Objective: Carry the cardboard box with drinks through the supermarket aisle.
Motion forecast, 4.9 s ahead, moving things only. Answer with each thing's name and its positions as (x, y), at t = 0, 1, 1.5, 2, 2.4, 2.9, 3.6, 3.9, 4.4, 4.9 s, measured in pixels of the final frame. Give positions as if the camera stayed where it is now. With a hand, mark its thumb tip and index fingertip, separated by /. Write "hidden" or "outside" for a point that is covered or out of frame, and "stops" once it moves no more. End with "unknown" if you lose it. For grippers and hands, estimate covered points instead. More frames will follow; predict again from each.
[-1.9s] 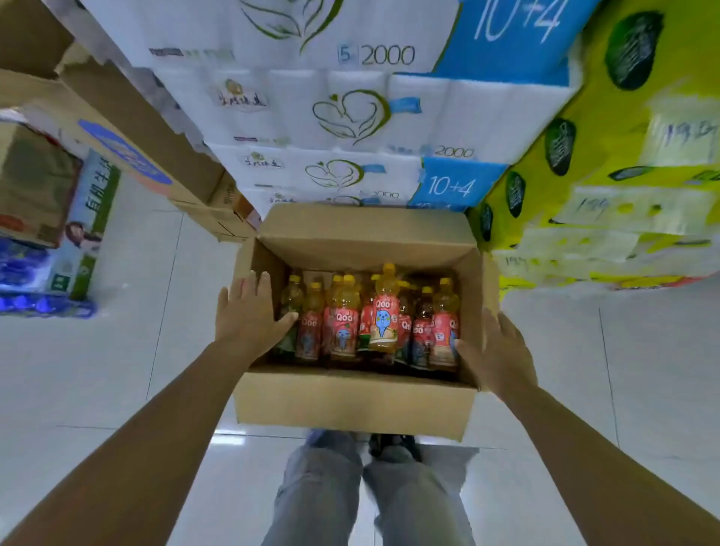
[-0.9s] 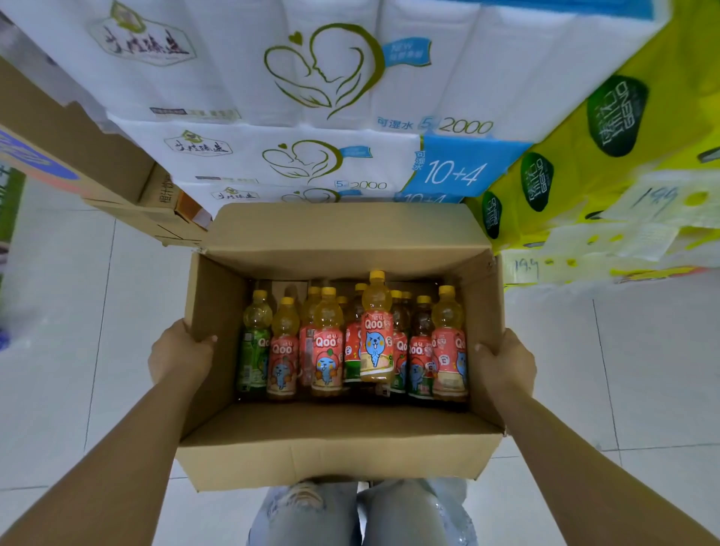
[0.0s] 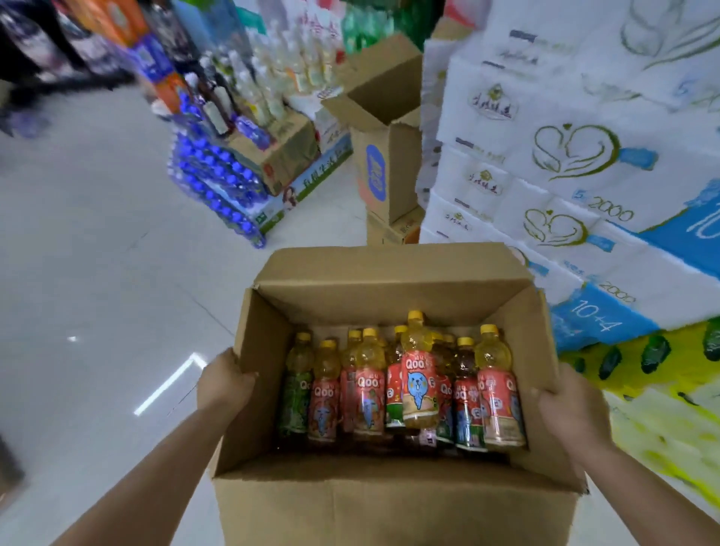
open cardboard box: (396, 388) outside outside hidden hidden hidden hidden hidden hidden hidden
left hand: (254, 370)/(243, 364) outside unknown
right hand: (535, 392)/(541, 383) outside outside unknown

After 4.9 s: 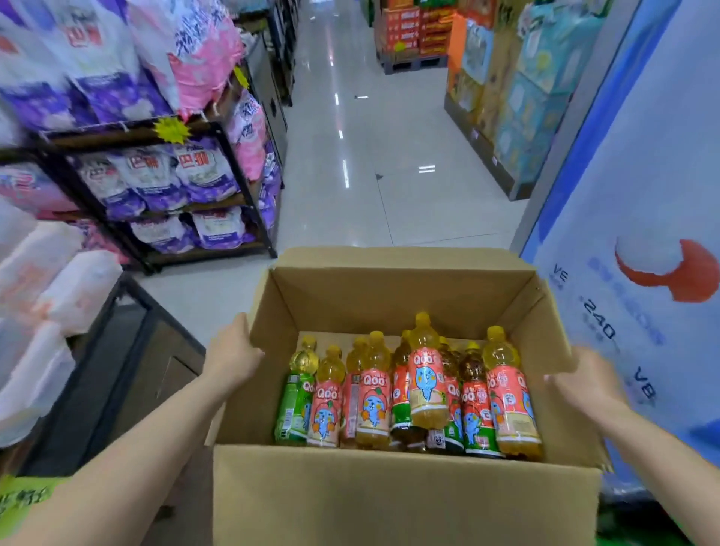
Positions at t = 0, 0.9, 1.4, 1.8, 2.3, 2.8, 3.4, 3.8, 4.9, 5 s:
open cardboard box: (405, 392) (421, 122) (512, 79) (613, 73) outside outside outside outside outside outside
left hand: (257, 349)/(246, 336) (366, 97)/(364, 88) (475, 54)/(477, 46) (577, 49)/(581, 41) (683, 43)/(688, 37) outside outside outside outside outside
right hand: (544, 377)/(551, 365) (488, 126)/(496, 118) (568, 90)/(579, 83) (670, 86)/(684, 81) outside outside outside outside outside outside

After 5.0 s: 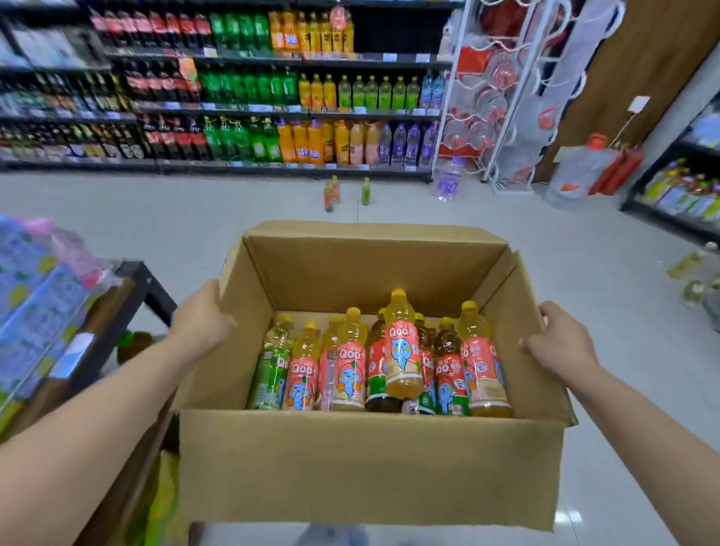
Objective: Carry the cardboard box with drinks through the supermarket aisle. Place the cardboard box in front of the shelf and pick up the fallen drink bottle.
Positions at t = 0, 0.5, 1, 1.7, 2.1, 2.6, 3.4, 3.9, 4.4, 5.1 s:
open cardboard box: (375, 369) (352, 212) (357, 155) (415, 133) (422, 149) (408, 183) (405, 193) (404, 187) stops
left hand: (230, 318)/(218, 299) (264, 169)/(257, 158) (292, 115)/(288, 106) (365, 104)/(363, 100) (377, 126)/(376, 122) (374, 162)/(372, 158) (374, 177)/(370, 174) (370, 176)/(365, 179) (352, 171)/(347, 168) (341, 182)/(330, 181)
right hand: (520, 340)/(532, 323) (432, 170)/(436, 160) (416, 124)/(421, 118) (458, 105)/(462, 100) (460, 127)/(463, 123) (444, 163)/(446, 160) (435, 175)/(437, 172) (415, 175)/(419, 168) (362, 167)/(364, 162) (362, 183)/(362, 179)

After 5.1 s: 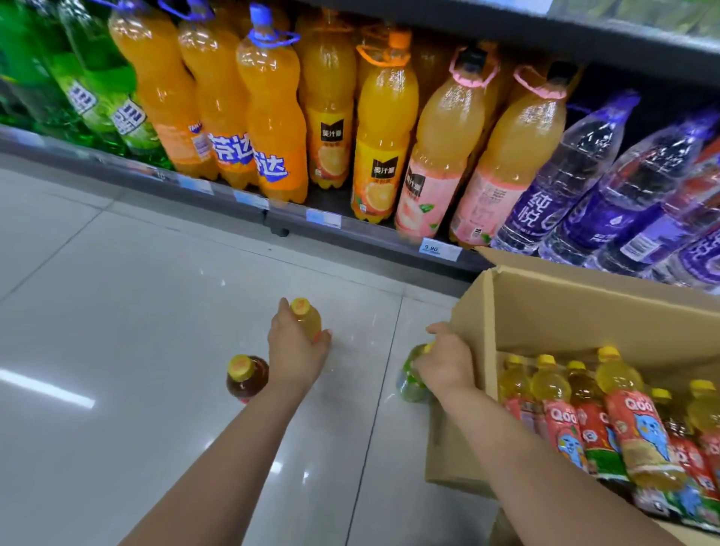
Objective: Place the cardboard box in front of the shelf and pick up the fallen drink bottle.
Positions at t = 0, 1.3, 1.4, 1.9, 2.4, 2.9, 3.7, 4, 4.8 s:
green-label Qoo bottle: (416, 374) (482, 249) (534, 224) hidden hidden hidden hidden hidden hidden
pink-label peach Qoo bottle: (305, 323) (347, 265) (370, 237) outside hidden hidden outside hidden hidden
left hand: (331, 333)/(291, 310) (395, 260)/(351, 220) (431, 226)/(390, 182) unknown
right hand: (425, 358)/(430, 327) (471, 233)/(499, 206) (522, 202)/(561, 171) unknown

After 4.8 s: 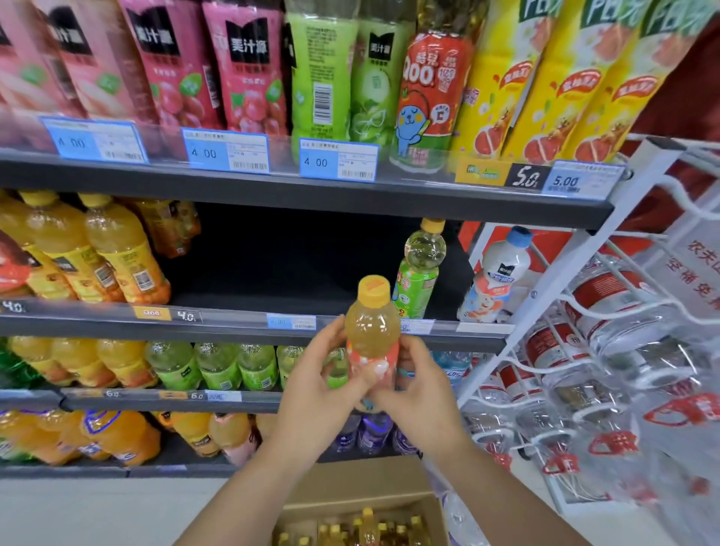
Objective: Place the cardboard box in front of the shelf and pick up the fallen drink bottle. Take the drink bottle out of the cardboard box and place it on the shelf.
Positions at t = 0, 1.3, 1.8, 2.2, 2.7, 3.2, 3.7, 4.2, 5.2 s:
pink-label peach Qoo bottle: (372, 341) (361, 268) stops
dark Qoo bottle with red and green label: outside outside outside outside outside outside outside (280, 505) outside
left hand: (382, 366)/(356, 318) (295, 328)/(278, 300) (182, 485)/(159, 446) outside outside outside outside outside/(275, 533) outside
right hand: (359, 385)/(377, 345) (337, 291)/(367, 270) (290, 439)/(313, 385) outside/(217, 544) outside outside outside outside/(277, 538) outside

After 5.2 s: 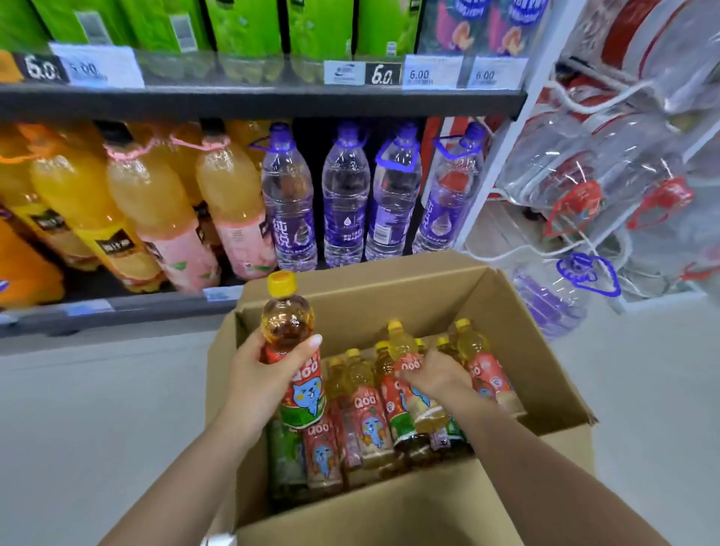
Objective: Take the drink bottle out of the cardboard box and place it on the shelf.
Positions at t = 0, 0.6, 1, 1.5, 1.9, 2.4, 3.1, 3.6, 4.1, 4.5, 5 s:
dark Qoo bottle with red and green label: (294, 351) (185, 190) hidden hidden hidden hidden hidden hidden outside outside hidden
pale yellow Qoo bottle with red label: (414, 377) (417, 312) outside hidden hidden hidden outside outside stops
left hand: (323, 341)/(307, 331) (262, 227)/(242, 211) outside unknown
right hand: (395, 370)/(426, 362) (401, 337)/(419, 298) outside unknown

